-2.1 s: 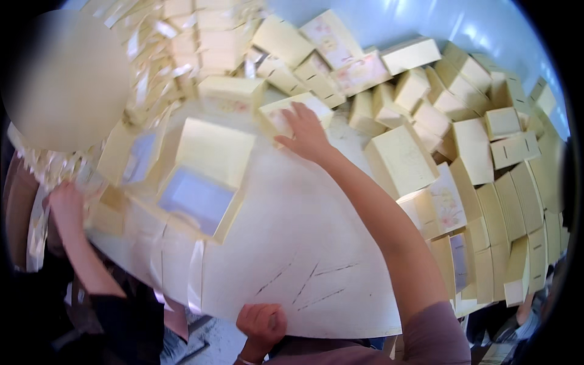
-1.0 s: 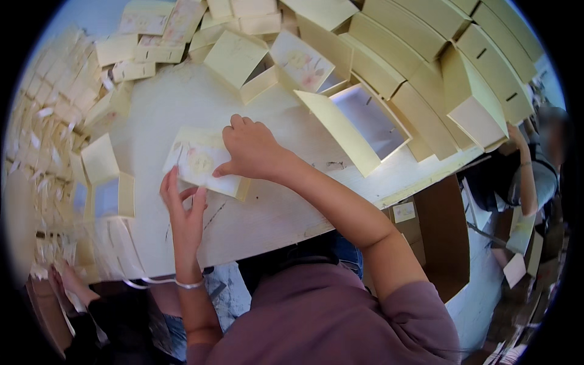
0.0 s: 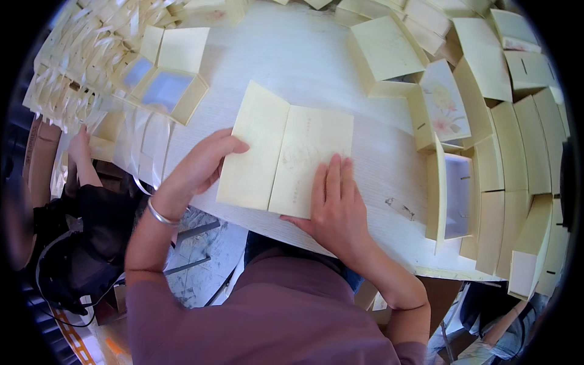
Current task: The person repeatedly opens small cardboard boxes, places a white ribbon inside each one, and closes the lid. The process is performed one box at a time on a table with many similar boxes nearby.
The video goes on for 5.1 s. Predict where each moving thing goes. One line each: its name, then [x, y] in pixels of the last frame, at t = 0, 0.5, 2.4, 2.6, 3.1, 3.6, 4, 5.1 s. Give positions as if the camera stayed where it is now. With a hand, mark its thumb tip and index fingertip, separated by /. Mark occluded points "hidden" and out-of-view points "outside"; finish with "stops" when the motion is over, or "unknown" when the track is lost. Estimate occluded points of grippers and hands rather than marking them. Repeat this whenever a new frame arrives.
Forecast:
cream floral cardboard box: [306, 162] [289, 149] [292, 155] stops
white satin ribbon: hidden [292, 153] [300, 195] [298, 199] [319, 179] [303, 186] [302, 187] [297, 188]
left hand: [246, 141]/[260, 140] [220, 149]/[236, 144] [289, 108]/[331, 33] [292, 99]/[324, 35] [261, 73]/[264, 39] [266, 120]/[274, 116] [268, 122]/[270, 123] [271, 113]/[275, 121]
right hand: [291, 215]/[328, 165] [385, 194]/[354, 207] [296, 150]/[304, 123] [315, 104]/[319, 113] [311, 103]/[318, 108] [304, 120]/[308, 123] [304, 120]/[306, 123] [312, 116]/[310, 122]

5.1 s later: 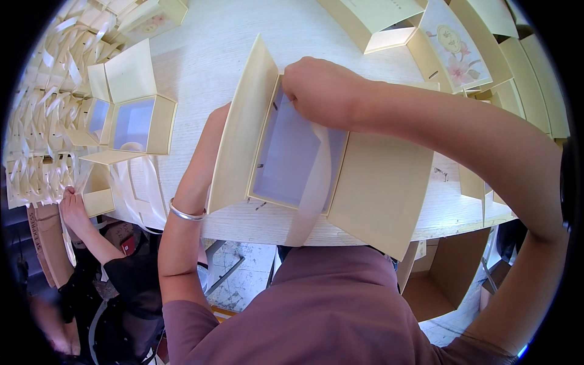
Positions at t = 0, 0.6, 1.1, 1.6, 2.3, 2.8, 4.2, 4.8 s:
cream floral cardboard box: [297, 153] [325, 131] [325, 131] [325, 131] [325, 131] [322, 132] [321, 118] [200, 112]
white satin ribbon: [317, 182] [301, 175] [401, 48] [484, 58] [323, 172] [323, 231] [290, 143] [188, 199]
left hand: [257, 110]/[266, 115] [248, 98]/[249, 100] [197, 82]/[208, 83] [245, 60]/[250, 61] [269, 157]/[269, 143] [276, 182]/[275, 160] [194, 142]/[199, 143] [147, 254]/[154, 252]
right hand: [308, 96]/[307, 103] [287, 131]/[283, 116] unknown

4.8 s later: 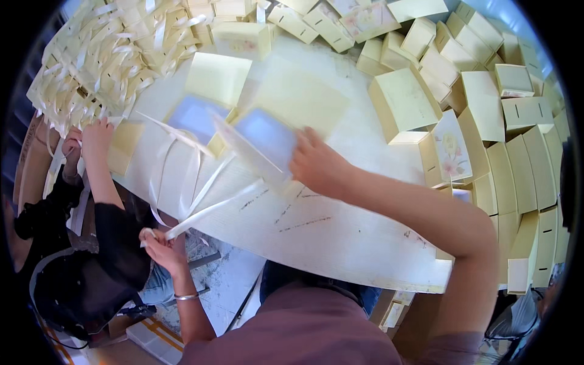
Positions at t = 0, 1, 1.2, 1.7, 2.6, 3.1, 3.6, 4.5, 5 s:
cream floral cardboard box: [265, 139] [214, 116] stops
white satin ribbon: [214, 203] [196, 176] stops
cream floral cardboard box: [242, 41] [256, 45] [331, 80] [352, 190] [352, 205] [351, 204] [347, 219] [363, 202] [381, 213]
white satin ribbon: hidden hidden hidden hidden hidden hidden [340, 225] [354, 202] [440, 145]
left hand: [147, 230]/[154, 233] [283, 232]/[283, 226] [285, 231]/[284, 223] [336, 218]/[341, 181] [371, 200]/[365, 155] [337, 150]/[337, 141] [305, 170]/[312, 171] [328, 152]/[322, 122] [401, 175]/[399, 177]
right hand: [301, 176]/[304, 163] [268, 48]/[278, 36] [351, 65]/[354, 64] [360, 194]/[361, 164] [372, 229]/[388, 202] [353, 238]/[379, 208] [345, 272]/[378, 233] [377, 232]/[375, 232] [478, 167]/[464, 167]

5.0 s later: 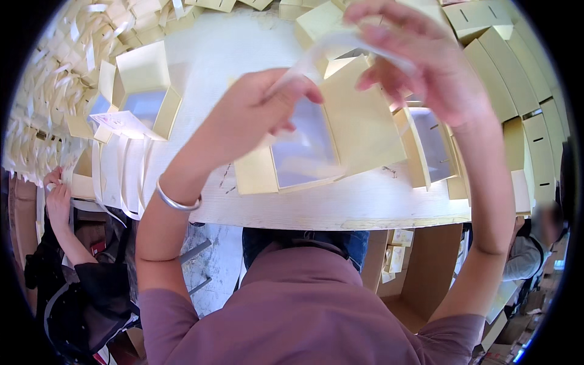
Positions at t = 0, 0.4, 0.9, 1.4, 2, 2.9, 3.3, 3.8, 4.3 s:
cream floral cardboard box: [304, 144] [304, 144] [304, 144] [304, 144] [289, 152] [305, 138] stops
white satin ribbon: [338, 41] [438, 39] [497, 134] [364, 114] [321, 187] [285, 200] [281, 170] [347, 69] [301, 107]
left hand: [301, 87]/[309, 94] [240, 36]/[253, 68] [355, 153]/[355, 97] [344, 91]/[347, 66] [235, 137]/[235, 125] [211, 124]/[211, 125] [149, 124]/[152, 124] [193, 155]/[191, 146] [285, 117]/[282, 94]

